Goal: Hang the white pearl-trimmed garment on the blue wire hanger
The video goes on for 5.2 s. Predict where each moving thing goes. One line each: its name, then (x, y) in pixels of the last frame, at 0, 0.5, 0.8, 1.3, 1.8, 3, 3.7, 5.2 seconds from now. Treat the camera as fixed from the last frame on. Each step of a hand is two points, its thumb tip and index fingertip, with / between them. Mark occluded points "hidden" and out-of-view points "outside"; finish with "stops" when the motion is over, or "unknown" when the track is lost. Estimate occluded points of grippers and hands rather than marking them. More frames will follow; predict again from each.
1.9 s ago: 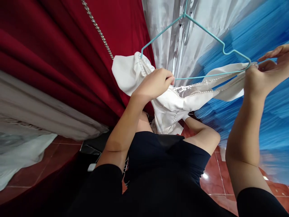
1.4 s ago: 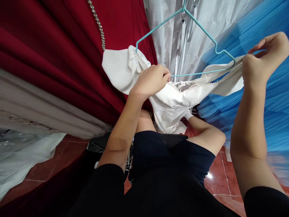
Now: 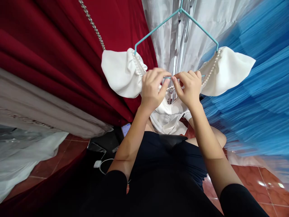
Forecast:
white pearl-trimmed garment: (168, 112) (163, 104) (164, 104) (164, 105) (158, 99) (179, 108) (179, 107) (158, 111)
left hand: (166, 78)/(168, 75) (126, 63)/(135, 51) (128, 65)/(136, 50) (129, 63)/(135, 50) (107, 57)/(113, 45) (167, 81)/(172, 78) (165, 79)/(171, 74) (126, 40)/(124, 33)
right hand: (173, 78)/(174, 81) (174, 76)/(175, 80) (175, 78)/(176, 81) (175, 79)/(176, 81) (174, 76)/(175, 80) (216, 58)/(216, 49) (240, 75)/(237, 71) (190, 80)/(187, 80)

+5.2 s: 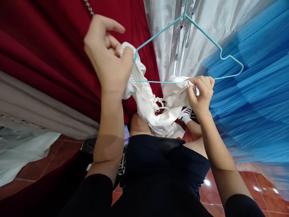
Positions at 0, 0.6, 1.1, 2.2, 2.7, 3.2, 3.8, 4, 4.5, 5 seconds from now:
white pearl-trimmed garment: (156, 115) (167, 114) (175, 104) (165, 113) (163, 111) (156, 102) (169, 112) (169, 116) (170, 113) (176, 111)
blue wire hanger: (174, 83) (182, 80) (181, 82) (174, 81) (167, 81) (164, 78) (166, 79) (170, 80) (172, 79) (173, 79)
left hand: (125, 41)/(122, 34) (170, 81)/(177, 83) (167, 82)/(175, 83) (166, 81)/(171, 83) (145, 74)/(145, 64) (105, 53)/(104, 46) (158, 86)/(163, 82) (165, 82)/(166, 83) (163, 82)/(164, 85) (163, 82)/(163, 86)
right hand: (189, 84)/(186, 84) (205, 89)/(209, 79) (260, 59)/(278, 48) (177, 77)/(178, 73) (168, 81)/(172, 84) (168, 79)/(173, 82) (167, 81)/(170, 82) (172, 82)/(172, 83) (210, 65)/(215, 50) (250, 57)/(247, 47)

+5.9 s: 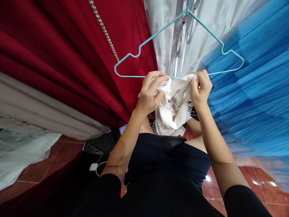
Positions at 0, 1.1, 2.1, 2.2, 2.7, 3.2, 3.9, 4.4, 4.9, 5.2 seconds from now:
white pearl-trimmed garment: (172, 108) (166, 114) (175, 103) (174, 103) (172, 109) (166, 107) (166, 107) (177, 113) (179, 110) (181, 107)
blue wire hanger: (178, 77) (179, 79) (180, 79) (180, 79) (180, 79) (171, 79) (165, 78) (179, 80) (175, 78) (179, 79)
left hand: (161, 89)/(167, 81) (165, 67)/(166, 62) (166, 83)/(177, 80) (164, 83)/(176, 79) (166, 82)/(178, 78) (155, 71)/(158, 51) (134, 84)/(134, 84) (168, 84)/(175, 81) (159, 82)/(168, 81) (161, 84)/(171, 81)
right hand: (192, 78)/(187, 81) (193, 78)/(188, 82) (248, 52)/(251, 44) (237, 64)/(239, 59) (215, 56)/(216, 53) (177, 78)/(174, 80) (172, 78)/(173, 82) (195, 73)/(196, 64) (247, 51)/(237, 45) (254, 72)/(251, 65)

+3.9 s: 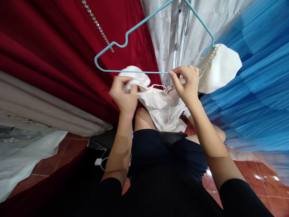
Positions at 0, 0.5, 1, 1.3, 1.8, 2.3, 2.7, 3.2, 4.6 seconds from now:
white pearl-trimmed garment: (165, 102) (176, 108) (178, 105) (181, 103) (174, 102) (166, 117) (155, 108) (154, 105) (176, 108)
blue wire hanger: (163, 72) (177, 74) (174, 72) (178, 74) (177, 76) (177, 73) (175, 74) (174, 73) (184, 74)
left hand: (132, 80)/(132, 80) (166, 79)/(174, 75) (158, 77)/(166, 75) (160, 79)/(169, 76) (164, 81)/(173, 77) (133, 96)/(131, 93) (96, 45)/(89, 47) (115, 24)/(112, 17) (177, 75)/(179, 77)
right hand: (170, 72)/(171, 76) (193, 66)/(194, 56) (250, 39)/(239, 33) (257, 62)/(255, 56) (191, 77)/(185, 76) (195, 74)/(189, 74) (193, 74)/(186, 74) (190, 75)/(185, 74) (237, 88)/(249, 73)

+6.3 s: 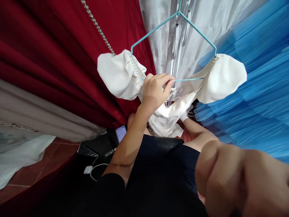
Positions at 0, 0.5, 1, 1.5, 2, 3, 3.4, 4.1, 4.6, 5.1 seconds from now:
white pearl-trimmed garment: (169, 112) (170, 111) (167, 112) (161, 110) (153, 102) (169, 109) (172, 111) (175, 112) (163, 110) (151, 112)
blue wire hanger: (177, 81) (177, 81) (177, 81) (165, 79) (162, 80) (167, 80) (166, 80) (174, 80) (176, 79) (172, 81)
left hand: (172, 81)/(174, 85) (172, 81)/(174, 84) (173, 81)/(175, 84) (147, 72)/(150, 65) (92, 55)/(101, 46) (162, 83)/(166, 81) (159, 84)/(164, 81) (162, 85)/(167, 81) (146, 95)/(147, 87) (103, 49)/(91, 42)

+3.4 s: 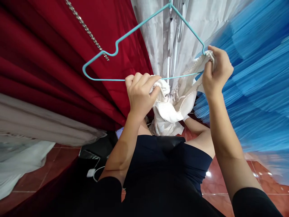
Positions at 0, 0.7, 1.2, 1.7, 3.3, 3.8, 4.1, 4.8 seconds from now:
white pearl-trimmed garment: (172, 110) (175, 111) (162, 110) (149, 113) (164, 110) (163, 110) (157, 106) (163, 110)
blue wire hanger: (163, 78) (172, 77) (174, 77) (170, 79) (172, 79) (169, 77) (163, 78) (154, 76)
left hand: (156, 83)/(162, 79) (159, 83)/(164, 79) (144, 95)/(144, 87) (94, 48)/(80, 41) (160, 80)/(168, 81) (161, 80)/(168, 78) (123, 63)/(122, 49) (145, 88)/(149, 86)
right hand: (210, 57)/(209, 49) (229, 84)/(226, 77) (186, 83)/(178, 78) (188, 83)/(180, 79) unknown

